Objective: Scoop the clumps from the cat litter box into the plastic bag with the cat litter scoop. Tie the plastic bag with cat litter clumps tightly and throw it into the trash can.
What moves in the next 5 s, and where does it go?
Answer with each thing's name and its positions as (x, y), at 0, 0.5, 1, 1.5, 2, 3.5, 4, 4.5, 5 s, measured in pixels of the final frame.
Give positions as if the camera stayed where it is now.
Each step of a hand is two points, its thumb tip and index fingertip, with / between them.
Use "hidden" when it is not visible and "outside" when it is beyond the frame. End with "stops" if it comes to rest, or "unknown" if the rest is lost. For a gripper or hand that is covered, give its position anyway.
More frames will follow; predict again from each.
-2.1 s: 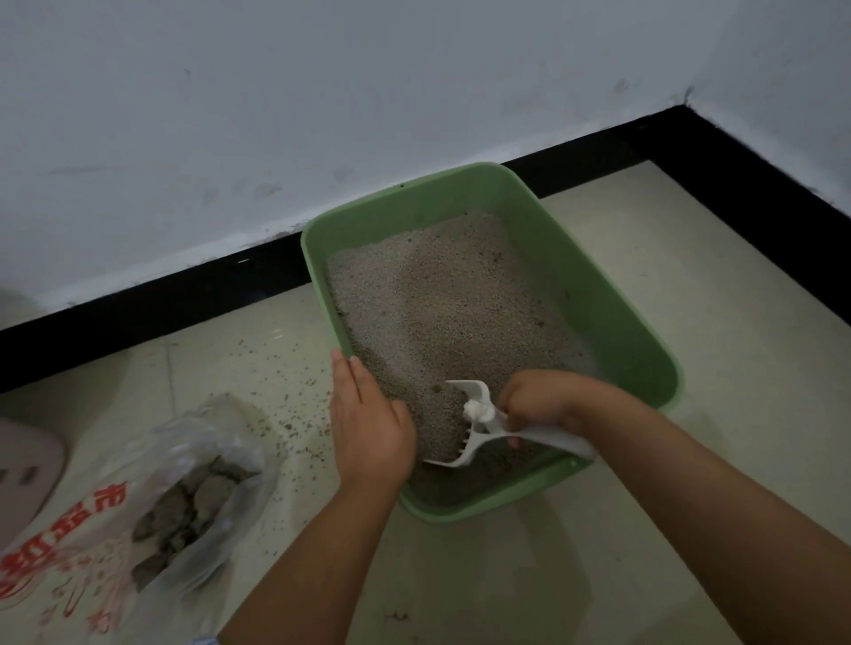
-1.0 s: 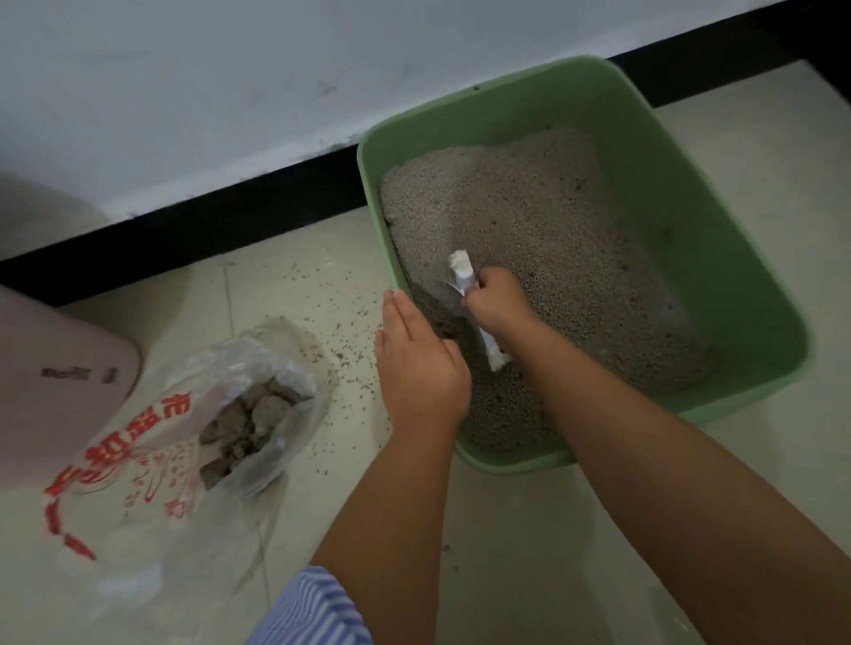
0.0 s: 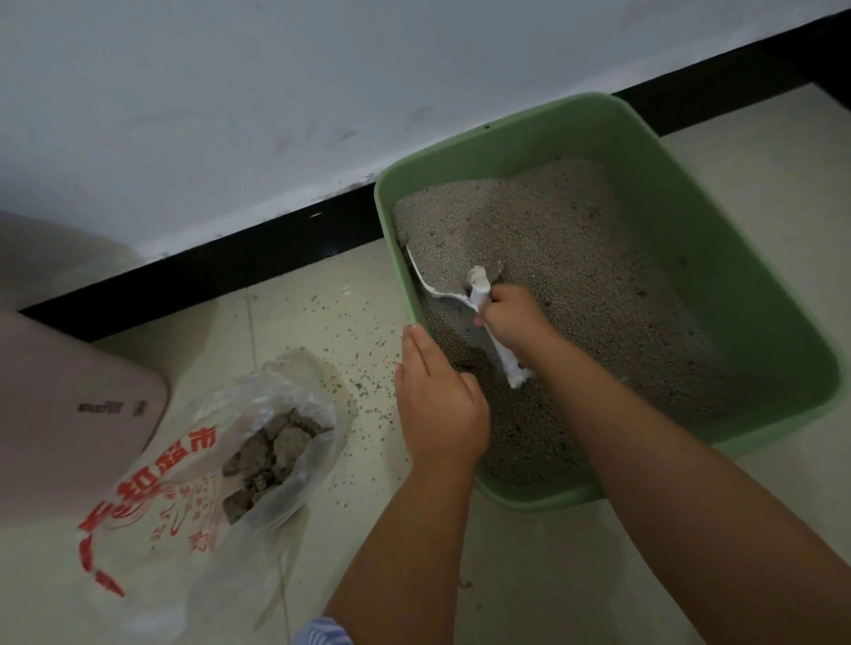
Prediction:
white slotted litter scoop: (472, 293) (455, 282) (457, 282) (505, 282) (520, 343) outside (561, 508) outside outside
clear plastic bag with red print: (226, 481) (226, 481) (226, 481) (226, 481) (226, 481) (226, 481) (226, 481) (226, 481) (212, 508)
left hand: (449, 364)/(405, 316) (450, 362)/(407, 317) (454, 362)/(410, 318) (451, 362)/(403, 316) (451, 361)/(403, 318) (241, 441)/(225, 387) (486, 428)/(478, 402) (213, 534)/(155, 474) (106, 540)/(130, 548)
right hand: (479, 300)/(470, 321) (484, 300)/(482, 309) (482, 305)/(477, 318) (528, 301)/(524, 319) (554, 332)/(543, 340) (474, 383)/(473, 366) (622, 404)/(664, 384) (290, 414)/(302, 376) (298, 436)/(287, 452)

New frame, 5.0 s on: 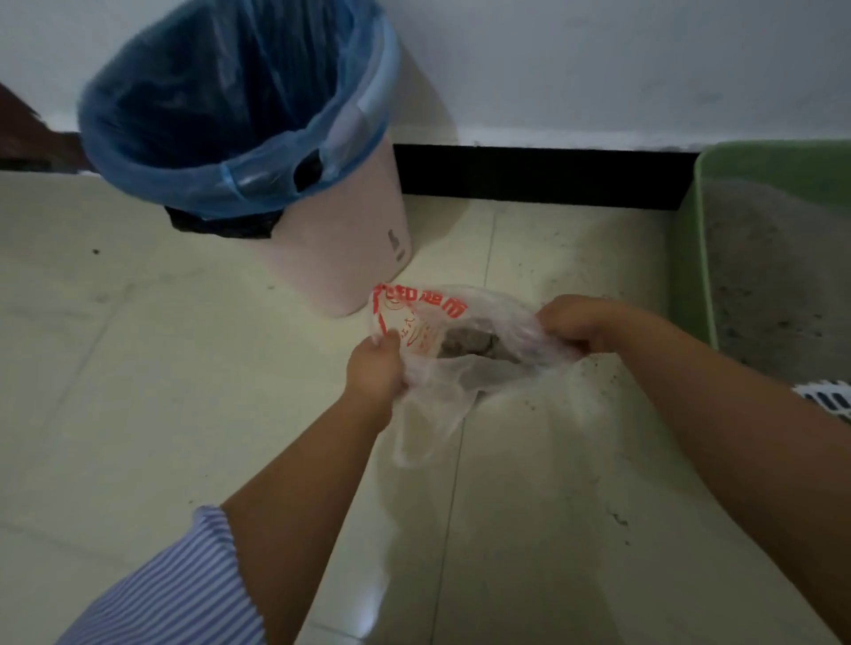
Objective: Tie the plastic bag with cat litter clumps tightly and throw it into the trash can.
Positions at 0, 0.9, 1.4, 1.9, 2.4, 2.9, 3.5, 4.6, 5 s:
clear plastic bag with red print: (463, 352) (511, 262) (497, 298) (551, 319) (510, 333) (510, 332) (494, 352) (507, 356) (520, 368)
left hand: (392, 334)/(408, 348) (434, 153)/(419, 123) (501, 298)/(420, 223) (532, 353)/(529, 343) (434, 240)/(458, 260) (423, 255)/(436, 266) (460, 332)/(452, 325) (473, 259)/(540, 323) (511, 294)/(535, 366)
right hand: (538, 335)/(537, 341) (643, 98)/(664, 42) (512, 255)/(513, 222) (607, 248)/(574, 260) (556, 262)/(555, 250) (617, 234)/(593, 256) (521, 291)/(510, 314) (522, 335)/(512, 364) (536, 316)/(528, 335)

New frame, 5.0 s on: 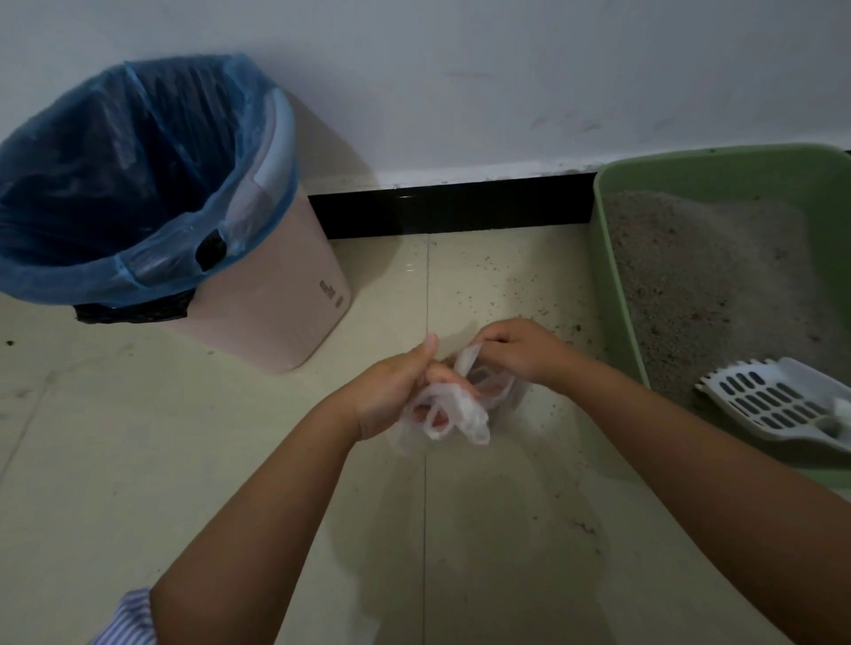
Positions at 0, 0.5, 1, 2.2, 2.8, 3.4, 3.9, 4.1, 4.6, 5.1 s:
clear plastic bag with red print: (463, 402) (458, 388) (453, 395) (453, 378) (458, 372) (453, 392) (457, 392) (460, 393) (482, 396) (488, 400)
left hand: (440, 332)/(473, 400) (409, 327)/(390, 330) (406, 358)/(415, 369) (403, 341)/(408, 341) (355, 304)/(399, 308) (421, 409)/(392, 421) (401, 367)/(409, 391) (399, 357)/(402, 376) (454, 336)/(463, 371) (480, 352)/(467, 376)
right hand: (472, 345)/(469, 365) (487, 318)/(486, 348) (467, 337)/(473, 368) (470, 327)/(457, 331) (509, 257)/(533, 293) (481, 397)/(485, 365) (486, 402)/(506, 415) (488, 403)/(498, 419) (555, 293)/(547, 330) (515, 338)/(509, 325)

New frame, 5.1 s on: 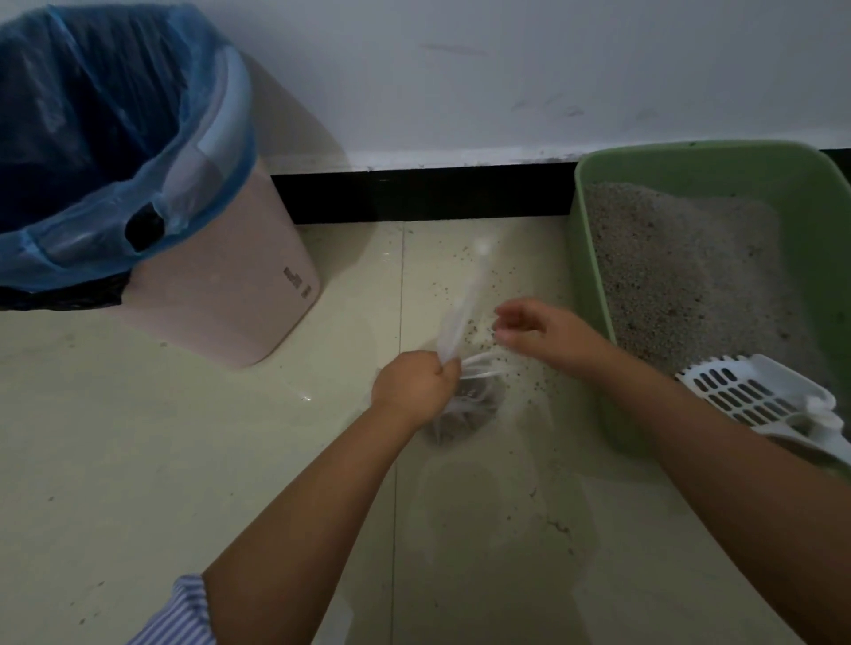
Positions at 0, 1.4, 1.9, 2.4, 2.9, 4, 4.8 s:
clear plastic bag with red print: (463, 396) (434, 395) (431, 396) (439, 399) (432, 410) (413, 384) (56, 155)
left hand: (455, 346)/(441, 372) (393, 366)/(388, 348) (413, 373)/(433, 373) (437, 394)/(432, 398) (347, 348)/(374, 374) (390, 350)/(389, 365) outside
right hand: (491, 333)/(485, 319) (444, 402)/(433, 379) (440, 388)/(465, 407) (445, 404)/(472, 419) (420, 387)/(423, 391) (431, 336)/(433, 340) (57, 59)/(101, 108)

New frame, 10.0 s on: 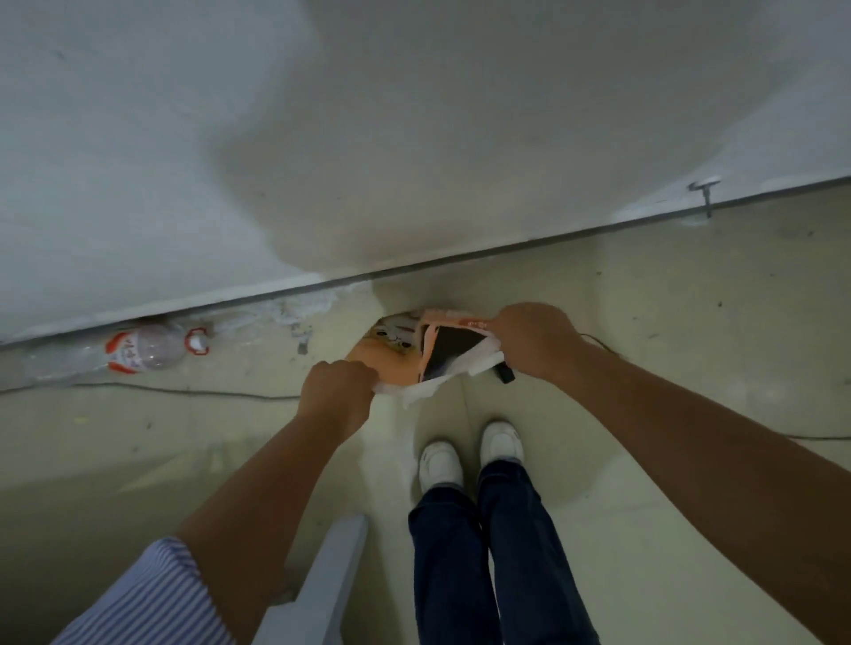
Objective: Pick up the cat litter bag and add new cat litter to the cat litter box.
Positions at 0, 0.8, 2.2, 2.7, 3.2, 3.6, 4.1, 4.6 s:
blue, white and orange cat litter bag: (425, 351) (753, 554) hidden outside outside outside outside outside
left hand: (362, 377)/(367, 378) outside unknown
right hand: (497, 335)/(497, 325) outside unknown

